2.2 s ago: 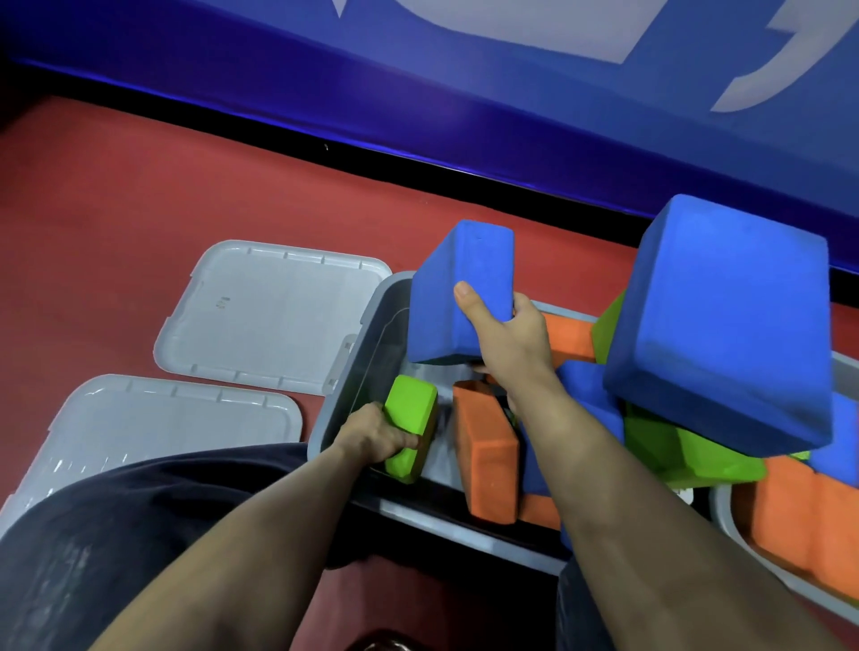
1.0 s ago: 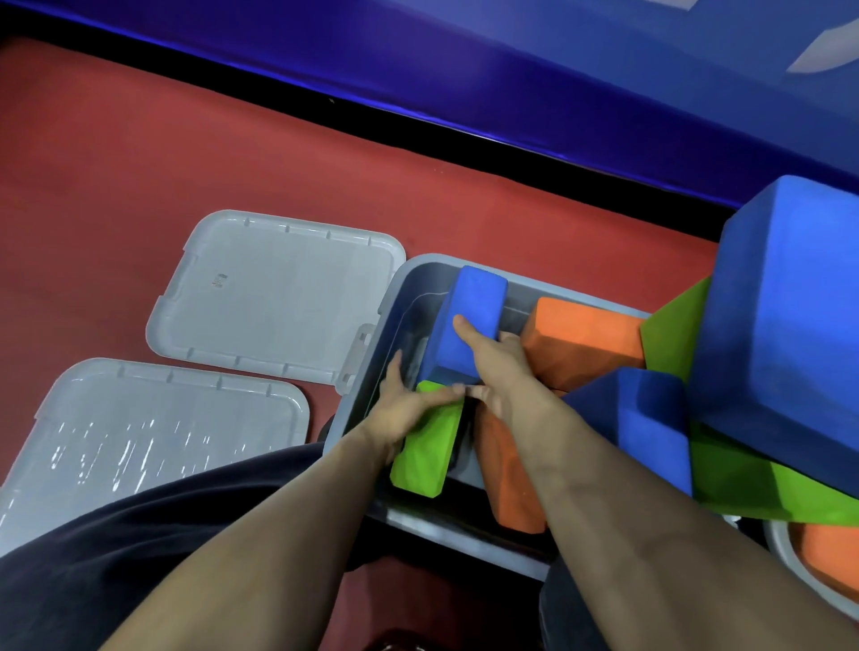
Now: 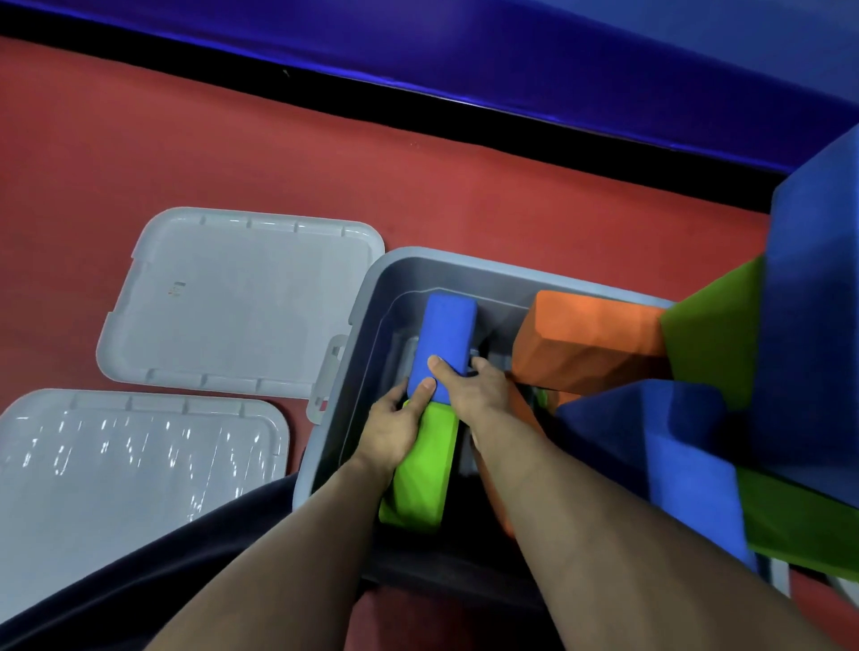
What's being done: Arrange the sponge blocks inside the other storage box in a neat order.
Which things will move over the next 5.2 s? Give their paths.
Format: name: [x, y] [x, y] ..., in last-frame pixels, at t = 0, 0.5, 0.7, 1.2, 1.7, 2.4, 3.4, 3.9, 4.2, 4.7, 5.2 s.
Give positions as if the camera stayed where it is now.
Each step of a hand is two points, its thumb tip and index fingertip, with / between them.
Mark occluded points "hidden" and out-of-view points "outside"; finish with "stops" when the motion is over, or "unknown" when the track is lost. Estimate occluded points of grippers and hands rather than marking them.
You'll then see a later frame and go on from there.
blue sponge block: [444, 342] [442, 349] [456, 386] stops
green sponge block: [423, 464] [423, 470] [425, 472] [419, 486] [419, 486] [419, 486] [434, 487] [429, 502] stops
orange sponge block: [497, 483] [497, 483] [497, 483] [526, 490] [521, 490] [492, 481] [475, 477] stops
blue sponge block: [815, 315] [815, 315] [815, 315] [815, 315] [815, 315] [815, 315] [815, 315] [815, 315] [844, 289] [756, 288] [702, 243]
left hand: [433, 383]/[435, 379] [432, 380]/[429, 383] [436, 376]/[389, 366] [492, 448]/[482, 464] [505, 475]/[517, 471] [454, 465]/[469, 460] [443, 436]/[392, 412] [637, 315]/[556, 274] outside/[770, 342] outside/[846, 395] outside/[788, 339]
right hand: [430, 361]/[449, 367] [442, 391]/[462, 378] [458, 406]/[488, 380] [501, 477]/[550, 451] [524, 463]/[524, 455] [478, 486]/[516, 457] [479, 444]/[516, 409] [735, 391]/[772, 253] outside outside outside

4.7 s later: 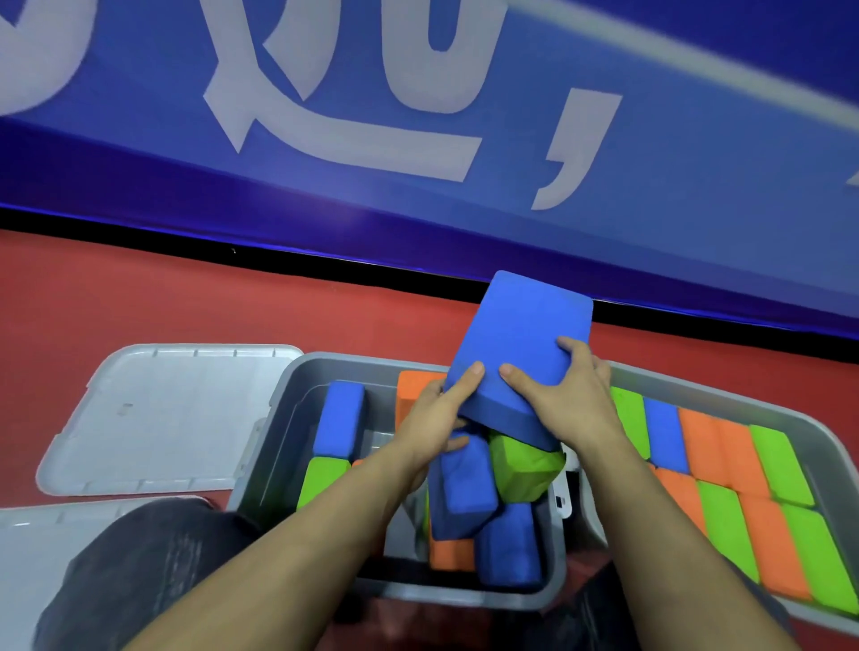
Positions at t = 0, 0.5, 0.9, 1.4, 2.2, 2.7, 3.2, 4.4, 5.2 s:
blue sponge block: [521, 356] [487, 333] [402, 309] [364, 305] [311, 345] [314, 344] [309, 345] [278, 322] [281, 385]
green sponge block: [525, 463] [525, 463] [513, 417] [517, 394] stops
orange sponge block: [416, 396] [416, 396] [416, 396] [416, 396] [405, 402] [413, 404] [398, 396] [378, 366] [383, 365]
left hand: [481, 365]/[480, 380] [445, 351]/[446, 358] [361, 341]/[363, 344] [330, 340]/[328, 341] [290, 361]/[273, 363] [294, 353]/[279, 355] [292, 353]/[275, 357] [268, 334]/[238, 339] [284, 419]/[219, 423]
right hand: [501, 366]/[556, 338] [550, 324]/[577, 339] [513, 331]/[535, 344] [413, 335]/[427, 344] [393, 403]/[409, 364] [394, 414]/[409, 371] [387, 399]/[398, 355] [368, 352]/[405, 318] [387, 348]/[426, 314]

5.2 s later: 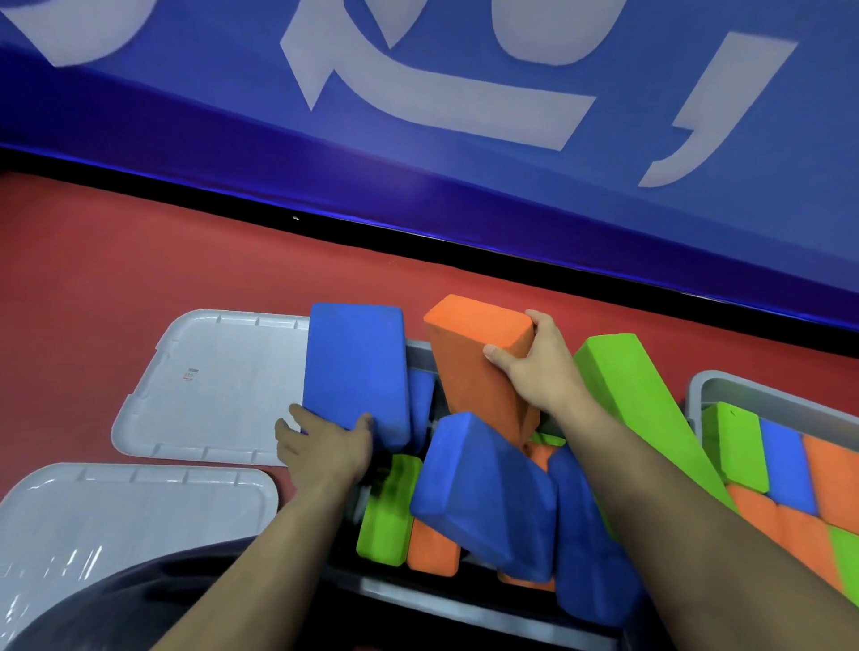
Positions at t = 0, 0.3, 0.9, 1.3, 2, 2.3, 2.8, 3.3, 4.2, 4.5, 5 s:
orange sponge block: [481, 365] [481, 365] [490, 372] [489, 384] [472, 387] [471, 384] [459, 389] [448, 405] [448, 412] [449, 410] [469, 424]
blue sponge block: [485, 494] [489, 496] [479, 514] [477, 530] [471, 566] [471, 566] [471, 566] [471, 566] [465, 559] [466, 559] [490, 549]
left hand: [366, 415]/[296, 412] [457, 449]/[425, 450] [460, 501]/[423, 501] [449, 520]/[411, 526] [425, 477]/[412, 471] [444, 388]/[466, 400] [437, 418]/[456, 427] [428, 461]/[424, 432] [426, 482]/[383, 465] [436, 476]/[385, 483] [440, 467]/[409, 483]
right hand: [486, 346]/[529, 309] [481, 349]/[526, 310] [493, 346]/[538, 322] [475, 364]/[510, 372] [441, 378]/[495, 380] [439, 386]/[484, 387] [449, 392]/[454, 403] [432, 410]/[445, 419] [442, 423]/[458, 430] [438, 422]/[465, 427] [447, 413]/[457, 440]

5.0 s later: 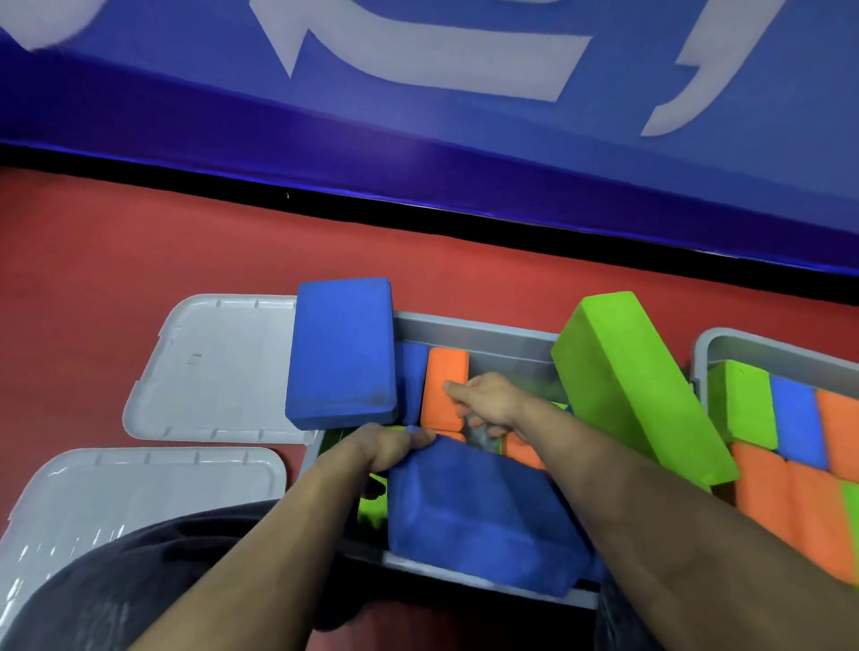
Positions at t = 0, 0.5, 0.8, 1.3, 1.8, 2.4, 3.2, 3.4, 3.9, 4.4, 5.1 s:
blue sponge block: [342, 353] [342, 353] [342, 353] [342, 353] [342, 353] [342, 353] [343, 352] [332, 347] [386, 326] [493, 345] [526, 361]
blue sponge block: [486, 514] [495, 460] [517, 454] [536, 443] [514, 471] [488, 492] stops
left hand: [436, 436]/[407, 453] [500, 379]/[449, 379] [498, 380]/[485, 374] [510, 386]/[500, 374] [485, 432]/[485, 421] [463, 475]/[472, 460] [409, 389]/[398, 420] [364, 366]/[368, 378] [411, 366]/[394, 367] [507, 383]/[455, 312] [503, 350]/[496, 343]
right hand: [443, 382]/[455, 409] [477, 377]/[490, 385] [511, 405]/[540, 401] [516, 395]/[548, 395] [491, 433]/[515, 435] [482, 470]/[491, 462] [478, 432]/[503, 424] [477, 423]/[494, 412] [475, 384]/[481, 372] [504, 331]/[524, 311] [521, 336]/[525, 332]

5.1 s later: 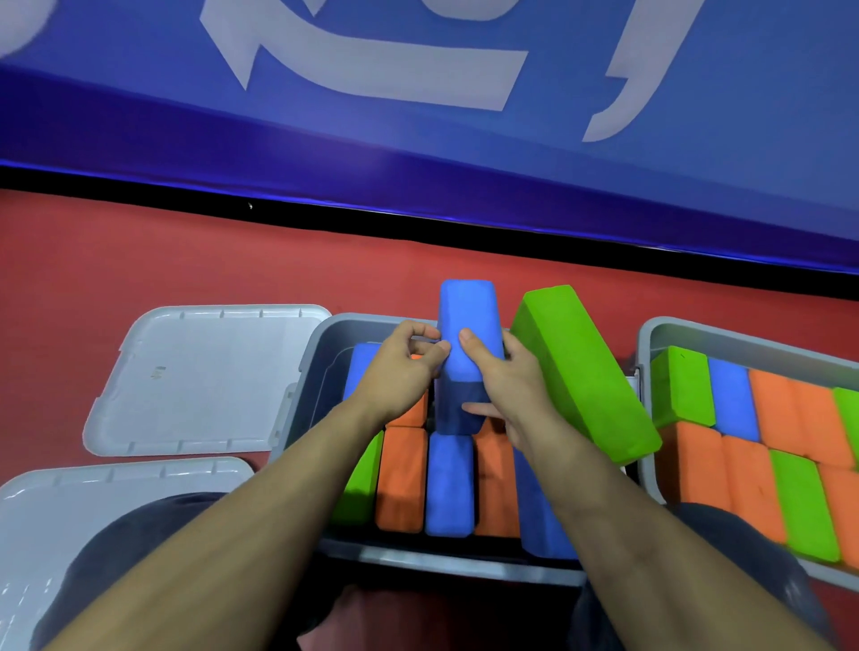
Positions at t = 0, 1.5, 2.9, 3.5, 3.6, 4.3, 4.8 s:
blue sponge block: [467, 353] [447, 385] stops
green sponge block: [584, 372] [584, 372] [562, 383] [491, 333] [478, 323] [360, 391] [346, 397]
blue sponge block: [542, 510] [542, 510] [542, 510] [542, 510] [542, 510] [552, 481] [542, 451]
left hand: [447, 344]/[442, 338] [438, 393]/[422, 400] [461, 360]/[449, 370] [446, 327]/[409, 328] [431, 318]/[401, 335] [348, 394]/[304, 387] [392, 385]/[328, 360]
right hand: [463, 330]/[469, 327] [451, 393]/[450, 398] [524, 383]/[585, 319] [522, 316]/[529, 293] [518, 310]/[511, 294] [501, 416]/[549, 380] [516, 429]/[548, 370]

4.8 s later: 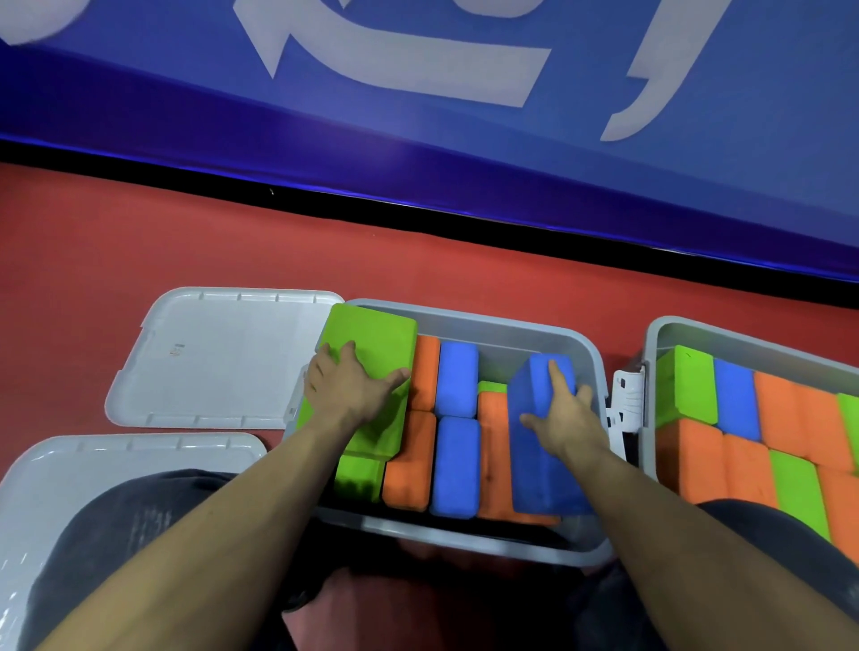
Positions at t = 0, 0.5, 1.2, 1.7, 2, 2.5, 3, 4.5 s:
green sponge block: [360, 378] [405, 380] stops
blue sponge block: [548, 436] [492, 339] [357, 341] [330, 359] stops
orange sponge block: [498, 460] [498, 460] [498, 460] [498, 460] [498, 460] [528, 448] [528, 449] [519, 346]
left hand: [407, 366]/[346, 340] [452, 343]/[412, 343] [336, 334]/[310, 341] [444, 358]/[413, 323] [505, 415]/[478, 379] [510, 446]/[499, 398] [501, 430]/[475, 381] [518, 327]/[490, 343]
right hand: [523, 416]/[557, 360] [529, 309]/[550, 302] [373, 373]/[392, 339] [449, 399]/[469, 370] [530, 429]/[552, 401] [512, 414]/[527, 387] [501, 422]/[521, 403] [568, 361]/[564, 389]

